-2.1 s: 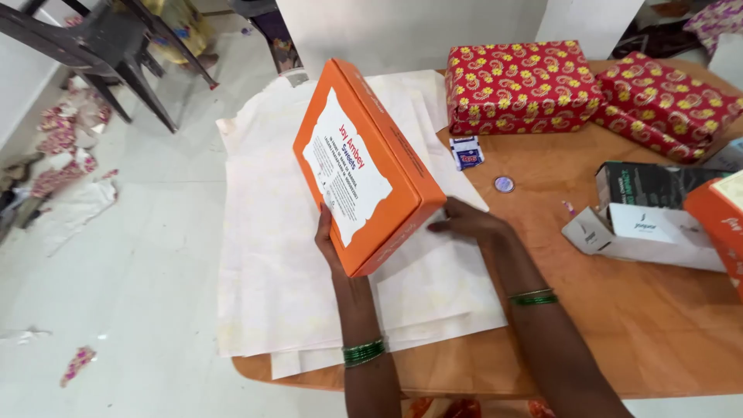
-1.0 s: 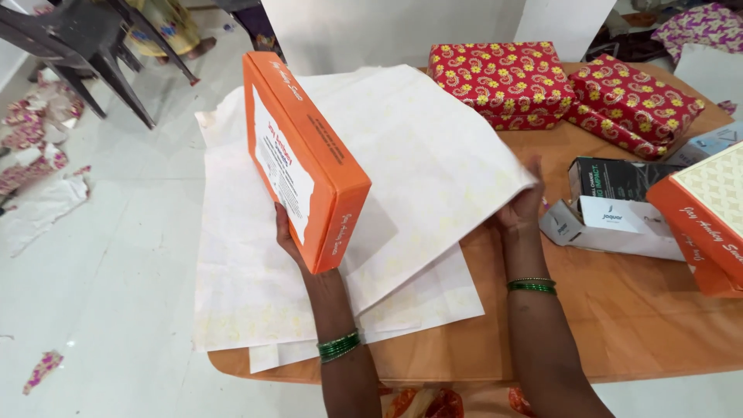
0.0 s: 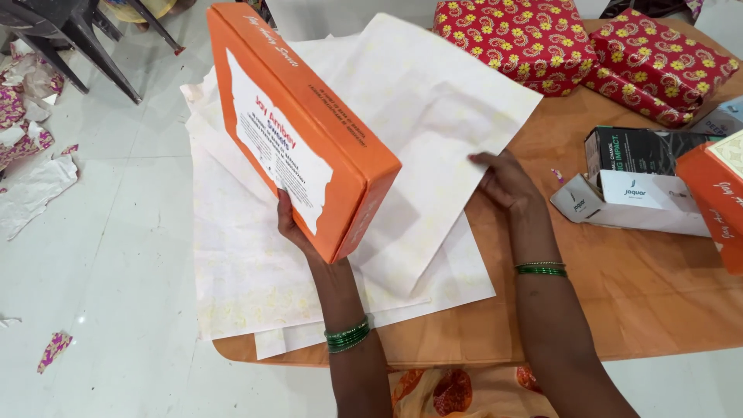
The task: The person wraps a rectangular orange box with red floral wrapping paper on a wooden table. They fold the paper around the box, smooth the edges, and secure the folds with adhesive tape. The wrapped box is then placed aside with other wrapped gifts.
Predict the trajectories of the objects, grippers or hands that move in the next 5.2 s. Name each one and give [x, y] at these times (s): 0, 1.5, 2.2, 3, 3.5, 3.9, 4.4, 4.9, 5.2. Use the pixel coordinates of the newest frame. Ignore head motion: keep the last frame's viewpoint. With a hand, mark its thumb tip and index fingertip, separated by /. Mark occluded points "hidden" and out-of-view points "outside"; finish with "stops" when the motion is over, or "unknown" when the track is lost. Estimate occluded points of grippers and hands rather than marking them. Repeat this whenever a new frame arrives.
orange sweets box: [300, 134] [346, 140] [345, 143] [351, 159] [361, 169] [352, 171] [351, 175] [345, 178] [344, 171]
red floral wrapping paper sheet with white back: [392, 157] [370, 195] [373, 195] [366, 187] stops
left hand: [281, 193]/[297, 165] [321, 176]/[317, 160] [318, 177]/[315, 161] [332, 178]/[306, 165] [328, 177]/[316, 168] [296, 175]/[302, 173] [263, 208]/[242, 208] [259, 224]/[215, 225] [244, 231]/[202, 224]
right hand: [473, 155]/[468, 141] [463, 185]/[459, 149] [483, 211]/[481, 152] [470, 146]/[482, 128] [419, 163]/[414, 151] [403, 176]/[396, 161] [393, 184]/[395, 161] [391, 182]/[391, 159] [396, 178]/[393, 159]

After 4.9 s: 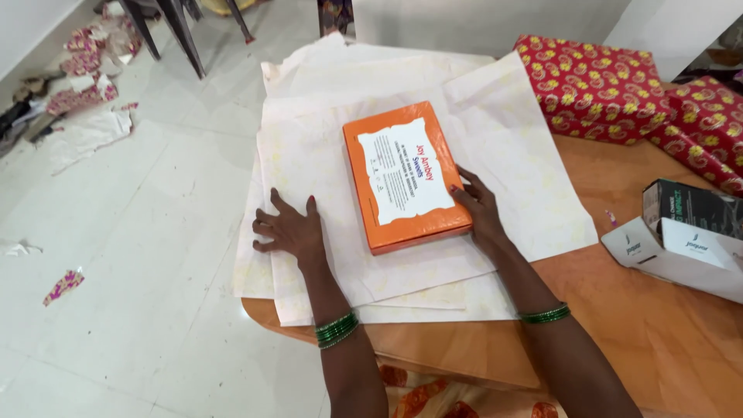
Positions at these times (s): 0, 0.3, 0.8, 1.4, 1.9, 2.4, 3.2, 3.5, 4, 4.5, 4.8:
orange sweets box: [406, 176] [407, 170] [409, 170] [407, 174] [404, 183] [407, 194] [404, 195] [404, 198] [402, 197] [403, 196] [415, 193]
red floral wrapping paper sheet with white back: [424, 189] [424, 189] [421, 185] [423, 183] [422, 194] [428, 199] [434, 199] [434, 200] [437, 200] [447, 202] [434, 204]
left hand: [313, 202]/[273, 193] [299, 204]/[265, 188] [293, 214]/[257, 196] [296, 228]/[279, 206] [291, 239]/[282, 225] [289, 238]/[282, 219] [305, 224]/[293, 191] [316, 219]/[301, 186] [324, 217]/[303, 179] [391, 203]/[360, 158] [413, 210]/[398, 164]
right hand: [452, 188]/[454, 169] [456, 187]/[455, 168] [458, 188]/[459, 170] [462, 189]/[459, 166] [453, 196]/[450, 166] [448, 188]/[448, 171] [445, 189]/[447, 177] [447, 189]/[448, 180] [446, 193]/[449, 182] stops

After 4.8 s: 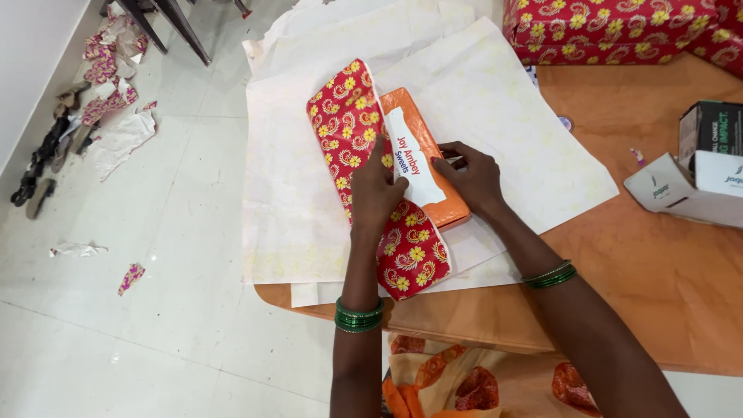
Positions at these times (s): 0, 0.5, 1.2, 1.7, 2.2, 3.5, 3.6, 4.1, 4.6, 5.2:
orange sweets box: [409, 160] [413, 161] [413, 150] [416, 146] [420, 163] stops
red floral wrapping paper sheet with white back: [430, 168] [434, 166] [428, 170] [430, 171] [427, 171] [429, 163] [431, 164] [434, 166] [424, 161] [413, 156]
small blue and white adhesive packet: [532, 74] [532, 74] [532, 74] [532, 74] [532, 74] [525, 70] [529, 61] [456, 80] [403, 90] [385, 76]
left hand: [402, 180]/[379, 134] [402, 169]/[390, 138] [406, 172]/[408, 156] [401, 171]/[396, 148] [400, 172]/[395, 136] [394, 169]/[396, 138] [394, 170]/[396, 139] [397, 170]/[399, 139] [398, 160]/[393, 136] [396, 162]/[352, 119]
right hand: [434, 163]/[440, 150] [434, 167]/[439, 148] [428, 187]/[438, 186] [424, 206]/[422, 181] [503, 129]/[511, 109] [523, 81]/[535, 69] [532, 68]/[543, 60] [467, 90]/[465, 80] [400, 92]/[404, 76] [380, 83]/[384, 74]

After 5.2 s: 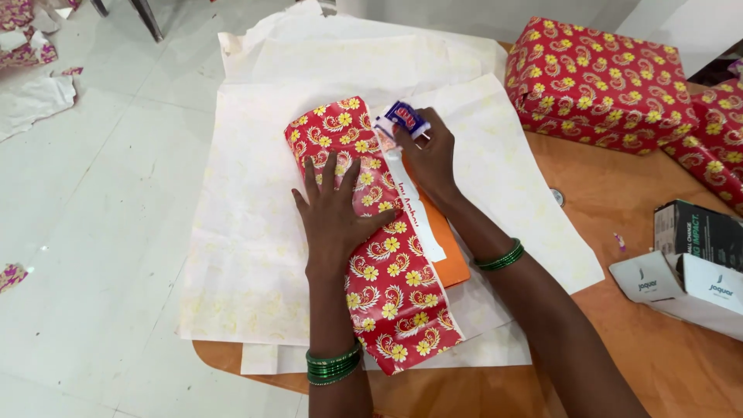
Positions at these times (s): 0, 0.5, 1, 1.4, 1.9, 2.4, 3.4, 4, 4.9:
red floral wrapping paper sheet with white back: [418, 215] [421, 225] [424, 226] [423, 222] [425, 221] stops
small blue and white adhesive packet: [402, 122] [410, 135] [396, 146] [385, 154] [376, 149] [376, 145] [384, 171] [419, 232] [473, 325]
left hand: [398, 218]/[356, 161] [397, 223]/[360, 165] [399, 217]/[361, 164] [400, 218]/[363, 169] [401, 219]/[367, 166] [401, 217]/[367, 165] [400, 220]/[363, 165] [376, 194]/[366, 167] [389, 204]/[371, 172]
right hand: [394, 128]/[400, 119] [409, 136]/[406, 126] [390, 149]/[374, 125] [392, 159]/[377, 136] [388, 157]/[375, 141] [389, 155]/[372, 131] [396, 175]/[381, 161] [423, 231]/[407, 220] [474, 306]/[453, 304]

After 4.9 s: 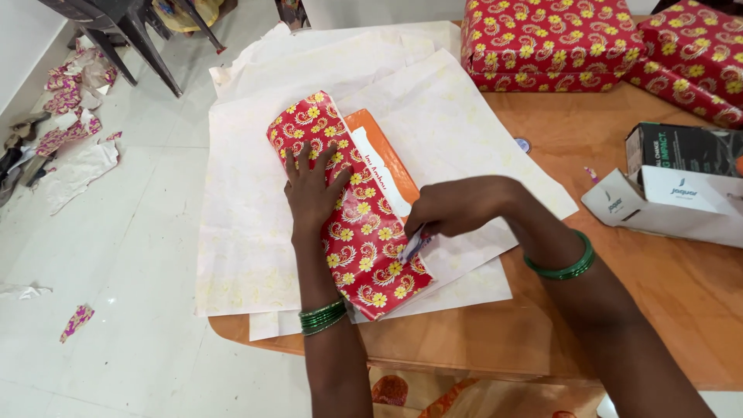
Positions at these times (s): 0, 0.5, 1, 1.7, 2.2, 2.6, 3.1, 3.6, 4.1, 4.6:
small blue and white adhesive packet: [416, 244] [338, 112] [335, 143] [412, 248] [462, 181] [515, 135] [522, 123] stops
left hand: [351, 172]/[332, 148] [349, 172]/[331, 147] [338, 169]/[327, 149] [331, 167]/[326, 144] [330, 166]/[325, 144] [333, 168]/[328, 145] [332, 165]/[326, 143] stops
right hand: [427, 237]/[410, 240] [356, 117]/[340, 110] [362, 150]/[346, 144] [427, 241]/[411, 244] [471, 169]/[444, 164] [531, 132]/[512, 101] [405, 157]/[386, 144] [362, 134]/[344, 120] [377, 157]/[351, 139] [406, 192]/[375, 184]

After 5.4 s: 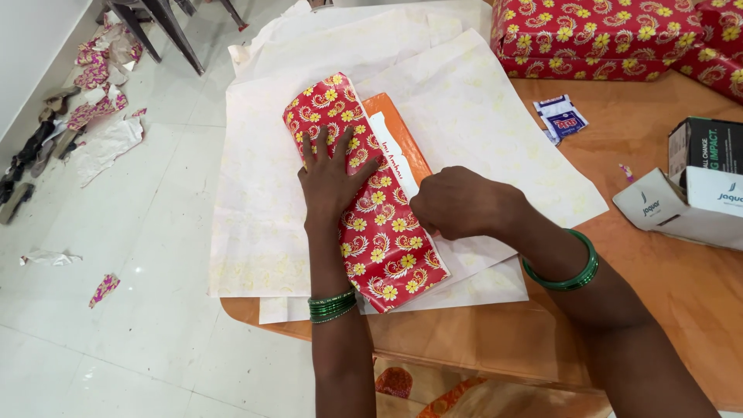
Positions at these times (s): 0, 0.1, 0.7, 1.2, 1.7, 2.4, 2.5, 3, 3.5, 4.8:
red floral wrapping paper sheet with white back: [409, 172] [410, 171] [410, 171] [410, 177] [413, 175] [418, 170] [417, 166] [405, 178] [386, 202] [430, 199]
left hand: [380, 164]/[348, 131] [380, 163]/[348, 131] [370, 157]/[347, 129] [368, 158]/[346, 132] [370, 156]/[349, 129] [372, 155]/[350, 128] [371, 153]/[349, 127] [369, 155]/[347, 128] [330, 149]/[311, 127] [386, 160]/[355, 134]
right hand: [438, 223]/[438, 221] [436, 211]/[431, 213] [416, 175]/[396, 170] [445, 216]/[443, 218] [512, 118]/[513, 92] [512, 80]/[523, 59] [505, 69]/[507, 61] [417, 104]/[409, 95] [329, 150]/[330, 143] [469, 155]/[481, 144]

